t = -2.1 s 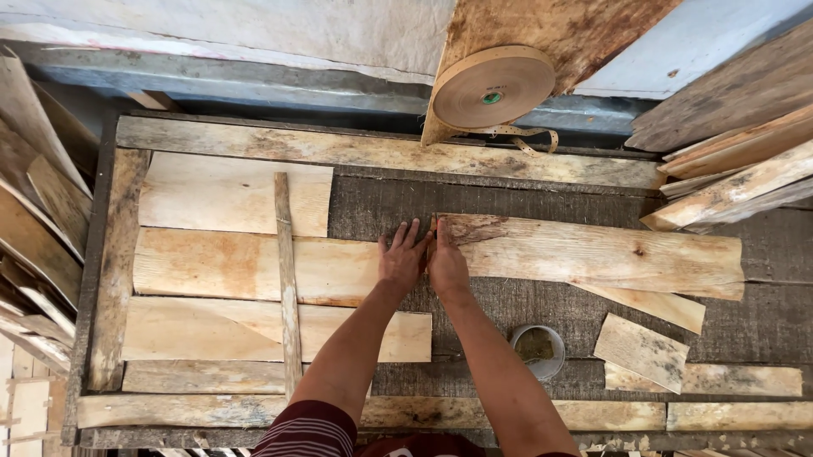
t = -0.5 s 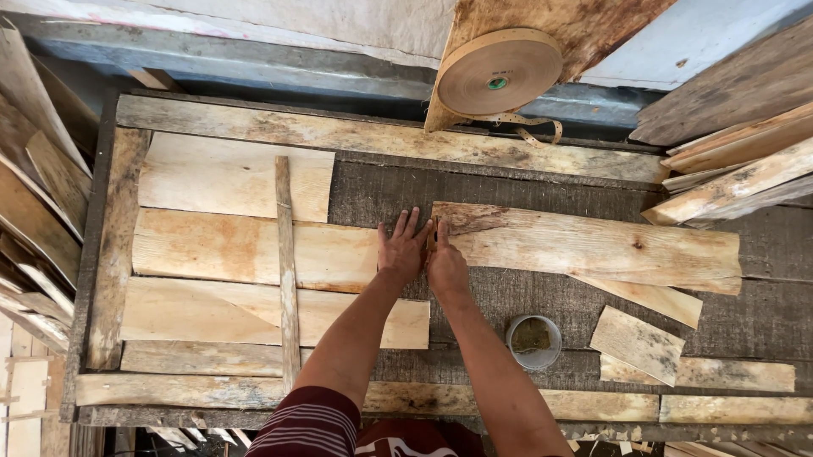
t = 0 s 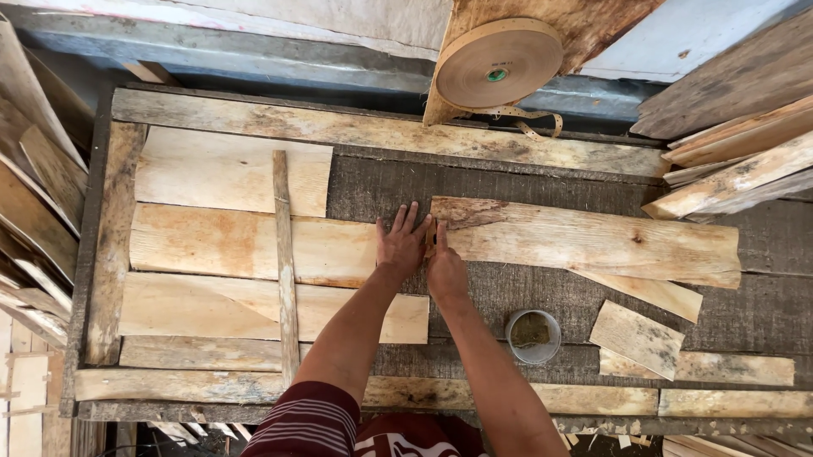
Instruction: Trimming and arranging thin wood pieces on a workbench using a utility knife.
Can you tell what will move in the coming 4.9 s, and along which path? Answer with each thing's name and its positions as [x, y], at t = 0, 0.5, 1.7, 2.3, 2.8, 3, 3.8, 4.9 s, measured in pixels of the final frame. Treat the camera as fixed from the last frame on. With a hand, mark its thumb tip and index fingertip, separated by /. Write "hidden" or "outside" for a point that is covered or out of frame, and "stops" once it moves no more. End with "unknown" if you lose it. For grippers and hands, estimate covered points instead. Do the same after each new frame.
red utility knife: [436, 234] [435, 245] [441, 272] [440, 213] [435, 209] [434, 210] [435, 213] [433, 217]
right hand: [436, 255]/[446, 222] [432, 267]/[445, 233] [438, 294]/[451, 261] [438, 231]/[449, 201] [434, 227]/[448, 199] [435, 226]/[446, 197] [436, 232]/[447, 202] [432, 232]/[446, 207]

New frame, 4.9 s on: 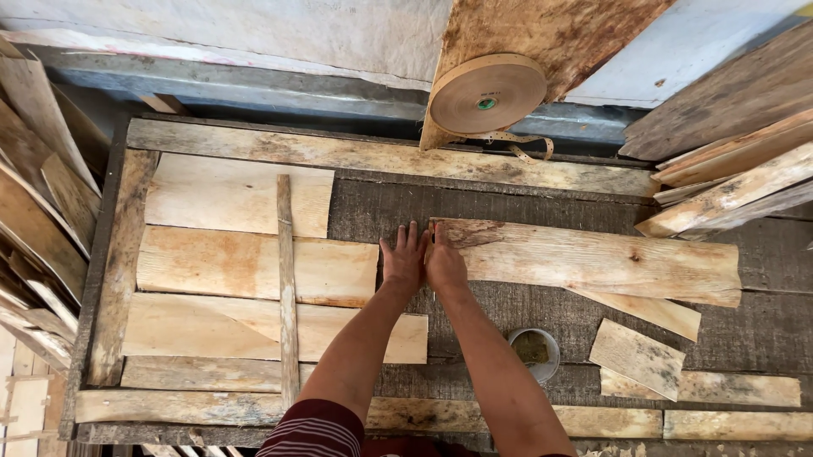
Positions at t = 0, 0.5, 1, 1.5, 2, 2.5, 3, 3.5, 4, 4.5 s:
red utility knife: [433, 232] [432, 238] [434, 248] [436, 262] [436, 262] [436, 270] [436, 276] [437, 291] [444, 254] [440, 232]
right hand: [432, 247]/[445, 223] [433, 258]/[446, 228] [426, 264]/[445, 236] [433, 284]/[444, 252] [434, 285]/[445, 252] [433, 288]/[444, 258] [433, 297]/[445, 264] [435, 314]/[445, 280] [443, 272]/[454, 244] [440, 247]/[450, 220]

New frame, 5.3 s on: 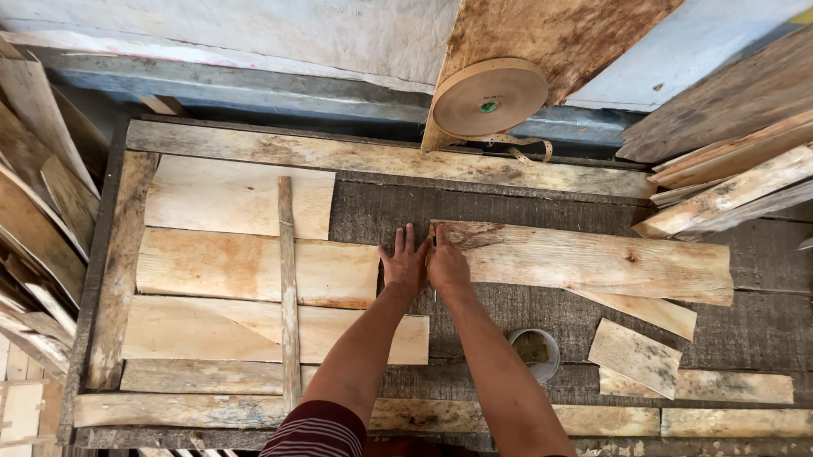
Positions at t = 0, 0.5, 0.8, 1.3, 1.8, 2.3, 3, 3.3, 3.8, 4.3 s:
red utility knife: [434, 235] [434, 243] [434, 247] [434, 252] [435, 260] [437, 261] [435, 265] [435, 268] [436, 277] [436, 285]
right hand: [433, 251]/[444, 224] [434, 263]/[444, 231] [429, 267]/[446, 236] [428, 272]/[444, 240] [435, 282]/[445, 250] [440, 285]/[447, 252] [439, 286]/[446, 253] [437, 290]/[445, 258] [437, 296]/[445, 265] [434, 302]/[446, 271]

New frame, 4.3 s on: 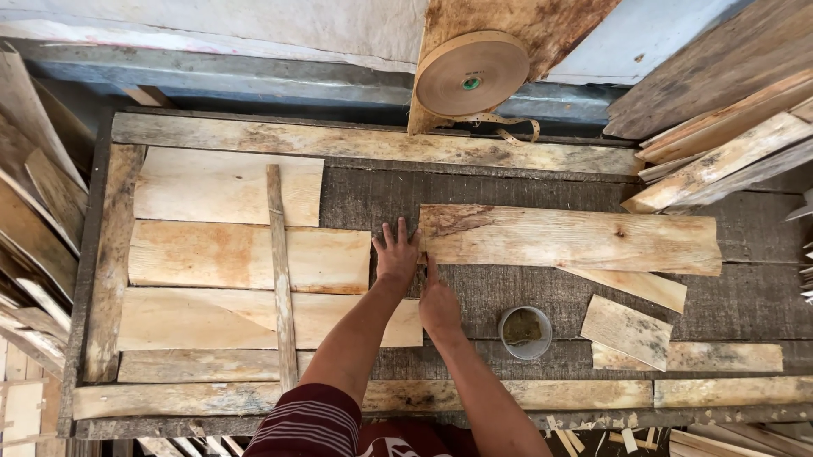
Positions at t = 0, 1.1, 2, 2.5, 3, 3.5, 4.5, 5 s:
red utility knife: [427, 268] [433, 282] [459, 229] [448, 199] [449, 198] [445, 205] stops
long wide veneer sheet with a knot: [569, 239] [569, 239] [560, 238] [558, 243] [558, 242] [558, 246] [559, 255] [562, 255]
left hand: [411, 261]/[417, 227] [415, 257]/[417, 229] [416, 216]/[411, 209] [416, 211]/[421, 220] [415, 214]/[421, 223] [413, 217]/[414, 221] [411, 225]/[408, 231] [412, 228]/[414, 238]
right hand: [426, 285]/[436, 254] [434, 296]/[441, 269] [454, 239]/[459, 236] [449, 211]/[455, 210] [449, 210]/[454, 211] [446, 218]/[450, 217] stops

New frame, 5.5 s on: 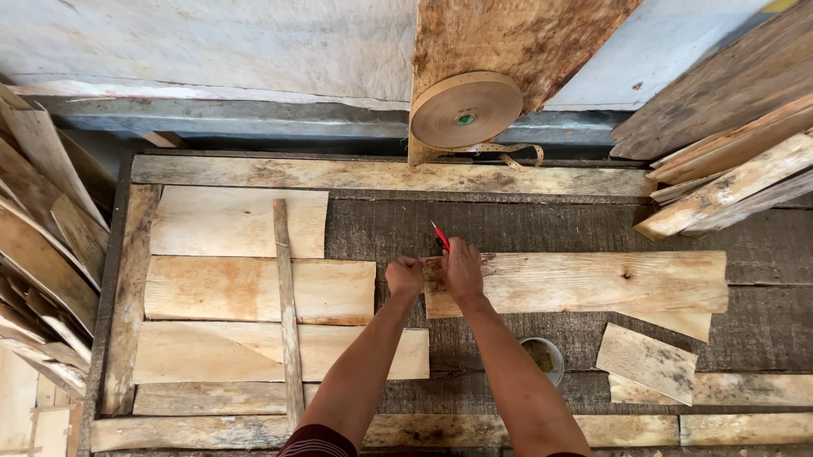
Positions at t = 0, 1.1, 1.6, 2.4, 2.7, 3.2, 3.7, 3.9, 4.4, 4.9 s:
red utility knife: [442, 237] [449, 233] [460, 240] [470, 247] [473, 268] stops
long wide veneer sheet with a knot: [574, 283] [576, 286] [585, 286] [592, 285] stops
small veneer offcut strip: [420, 272] [424, 273] [422, 274] [404, 267] [404, 271] [403, 275] [421, 297] [434, 321] [458, 402] hidden
left hand: [422, 259]/[416, 267] [421, 253]/[418, 257] [428, 277]/[412, 264] [405, 269]/[403, 262] [402, 269]/[399, 263] [403, 271]/[398, 266] [418, 291]/[415, 285] [431, 316]/[429, 309] [457, 393]/[455, 391] [455, 379]/[452, 378]
right hand: [445, 252]/[450, 243] [453, 245]/[457, 239] [462, 252]/[466, 247] [448, 269]/[452, 255] [414, 270]/[419, 256] [421, 274]/[419, 270] [427, 290]/[430, 290] [439, 312]/[442, 313] [463, 386]/[463, 384] [469, 401]/[464, 392]

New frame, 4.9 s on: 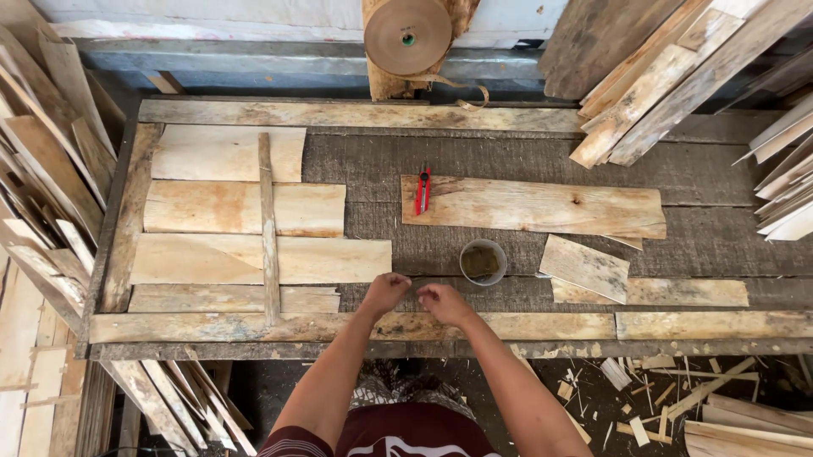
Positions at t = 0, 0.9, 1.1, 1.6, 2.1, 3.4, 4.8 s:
red utility knife: [423, 192] [423, 192] [430, 180] [425, 172] [421, 148] [410, 137] [393, 137]
long wide veneer sheet with a knot: [532, 207] [532, 207] [532, 207] [537, 199] [474, 174] [448, 174] [432, 143]
left hand: [410, 284]/[409, 286] [405, 208]/[400, 205] [407, 201]/[400, 199] [413, 196]/[406, 193] [352, 168]/[352, 166] [365, 164]/[347, 139] [358, 152]/[335, 124]
right hand: [420, 299]/[418, 295] [435, 191]/[442, 182] [429, 184]/[440, 177] [415, 184]/[434, 168] [418, 157]/[425, 150] [399, 150]/[416, 141] [387, 139]/[395, 126]

